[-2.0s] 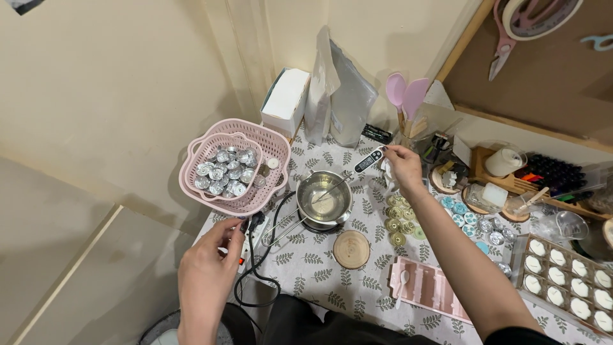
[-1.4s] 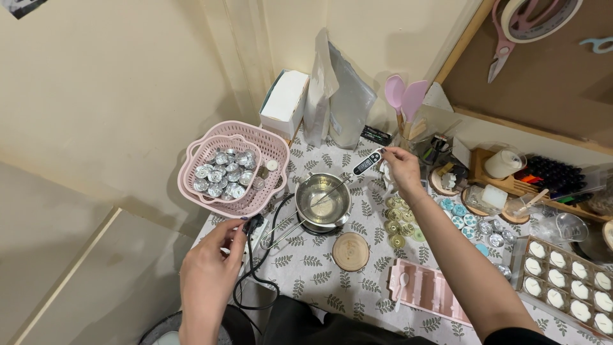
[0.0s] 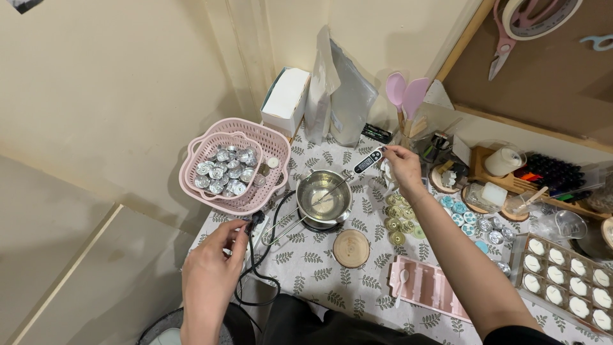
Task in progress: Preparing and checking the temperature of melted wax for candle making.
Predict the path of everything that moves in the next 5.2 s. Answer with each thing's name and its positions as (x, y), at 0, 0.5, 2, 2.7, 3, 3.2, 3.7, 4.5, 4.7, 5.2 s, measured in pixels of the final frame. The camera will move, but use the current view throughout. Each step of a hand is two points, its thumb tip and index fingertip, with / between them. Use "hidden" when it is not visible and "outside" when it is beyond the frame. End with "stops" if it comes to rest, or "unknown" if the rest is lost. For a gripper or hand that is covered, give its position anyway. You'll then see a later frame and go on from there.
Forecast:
left hand: (243, 233)/(240, 222) (244, 233)/(242, 223) (245, 235)/(243, 224) (271, 245)/(259, 223) (291, 242)/(278, 218) (296, 241)/(287, 231) (306, 246)/(290, 230) (331, 266)/(329, 249) (332, 268)/(328, 256) (339, 274)/(332, 259)

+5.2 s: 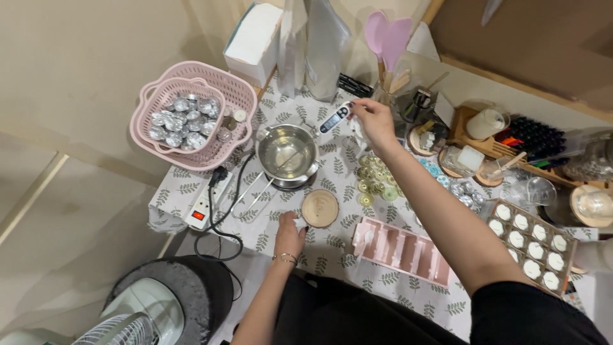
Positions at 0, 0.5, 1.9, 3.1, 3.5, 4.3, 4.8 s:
crumpled white tissue: (357, 129) (358, 129) (355, 125) (361, 129) (359, 133) (365, 140) (361, 135)
pink rectangular silicone mold: (401, 251) (411, 251) (416, 247) stops
left hand: (305, 231)/(299, 218) (356, 240)/(360, 248) (328, 220)/(326, 227) (269, 211)/(241, 190) (269, 207)/(260, 215) (274, 208)/(265, 218) (275, 207)/(262, 212)
right hand: (353, 108)/(348, 107) (353, 107)/(349, 106) (348, 102)/(344, 99) (353, 106)/(349, 106) (354, 111)/(350, 109) (361, 119)/(357, 116) (355, 116)/(350, 114)

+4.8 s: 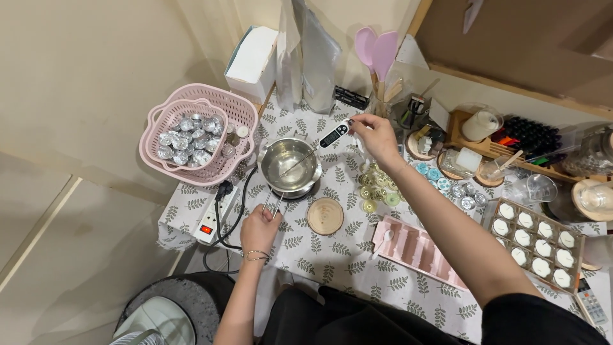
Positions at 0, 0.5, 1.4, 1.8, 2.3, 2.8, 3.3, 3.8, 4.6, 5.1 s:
white digital probe thermometer: (334, 135) (338, 135) (342, 135) (341, 136) (352, 139) (393, 171) (394, 185) (382, 177) stops
steel melting pot with wire handle: (288, 165) (291, 164) (291, 164) (291, 166) (300, 174) (342, 209) (348, 217) stops
round wood slice coaster: (325, 217) (324, 215) (345, 229) (345, 229) (345, 229) (345, 229) hidden hidden hidden hidden
crumpled white tissue: (361, 143) (364, 144) (367, 143) (367, 146) (379, 148) hidden hidden hidden hidden hidden
left hand: (280, 216)/(269, 222) (330, 244)/(305, 221) (330, 235)/(317, 216) (266, 206)/(276, 217) (272, 212)/(283, 231) (301, 238)/(306, 257) (309, 243)/(314, 262) (310, 243)/(315, 262) (282, 256)/(289, 262) (263, 308)/(265, 317)
right hand: (354, 125)/(349, 123) (358, 126)/(353, 124) (361, 125)/(357, 122) (361, 125)/(357, 123) (374, 128)/(370, 125) (415, 159)/(411, 157) (412, 174)/(408, 174) (397, 164)/(395, 164) stops

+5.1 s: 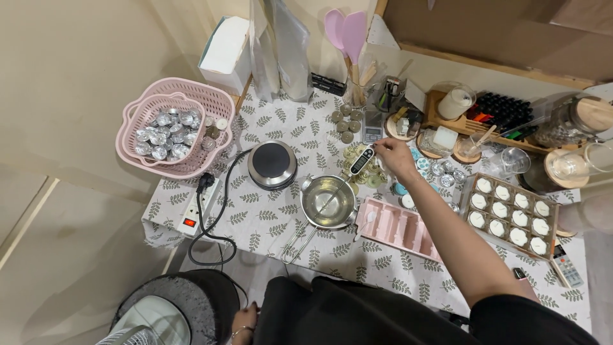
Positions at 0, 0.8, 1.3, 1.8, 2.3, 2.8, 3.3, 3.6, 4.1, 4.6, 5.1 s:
left hand: (256, 299)/(259, 308) (258, 290)/(257, 296) (259, 293)/(258, 298) (260, 291)/(258, 297) (259, 291)/(258, 296) (259, 290)/(258, 296) (260, 290)/(259, 298) (260, 291)/(259, 296) (238, 275)/(241, 277) (252, 196)/(255, 197) (167, 163)/(179, 159)

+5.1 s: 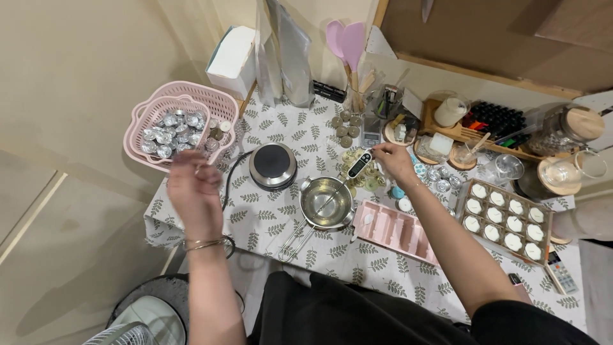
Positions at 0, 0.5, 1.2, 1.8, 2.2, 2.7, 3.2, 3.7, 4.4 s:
white digital probe thermometer: (359, 164) (363, 167) (363, 167) (363, 167) (363, 167) (359, 165) (329, 214) (325, 245) (297, 245)
left hand: (179, 161)/(190, 158) (178, 153)/(187, 158) (235, 178)/(239, 180) (235, 183)/(240, 185) (234, 182)/(239, 185) (241, 185)/(245, 185) (315, 217)/(337, 230) (324, 249)/(336, 254) (297, 250)/(292, 254)
right hand: (375, 153)/(372, 151) (379, 154)/(375, 153) (379, 155)/(376, 154) (379, 156)/(375, 155) (378, 155)/(375, 154) (374, 151)/(371, 149) (341, 223)/(338, 213) (332, 270)/(330, 256) (379, 247)/(373, 243)

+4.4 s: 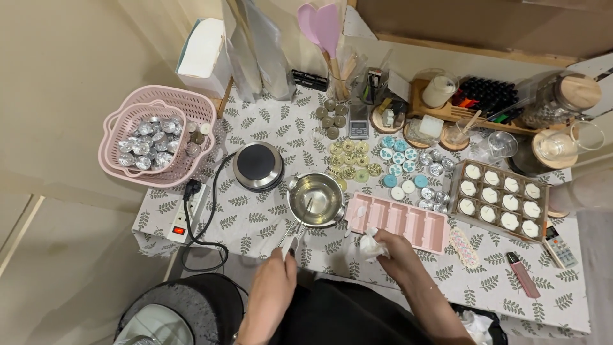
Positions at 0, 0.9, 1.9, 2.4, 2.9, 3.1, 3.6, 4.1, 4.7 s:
white digital probe thermometer: (289, 248) (280, 237) (289, 252) (293, 248) (274, 256) (284, 246) (295, 237) (309, 217) (318, 223)
crumpled white tissue: (371, 245) (362, 219) (321, 203) (316, 201) (378, 154) (344, 180) (338, 176) (346, 161) (376, 132)
left hand: (290, 254)/(286, 257) (281, 234)/(277, 241) (282, 255)/(281, 248) (288, 255)/(287, 245) (266, 267)/(268, 251) (274, 254)/(290, 253) (287, 247)/(289, 239) (308, 232)/(300, 225) (305, 227)/(321, 237)
right hand: (375, 239)/(369, 235) (366, 215)/(360, 207) (343, 204)/(325, 202) (328, 205)/(319, 200) (382, 158)/(376, 160) (354, 181)/(344, 177) (345, 183)/(331, 174) (347, 164)/(345, 175) (380, 131)/(367, 133)

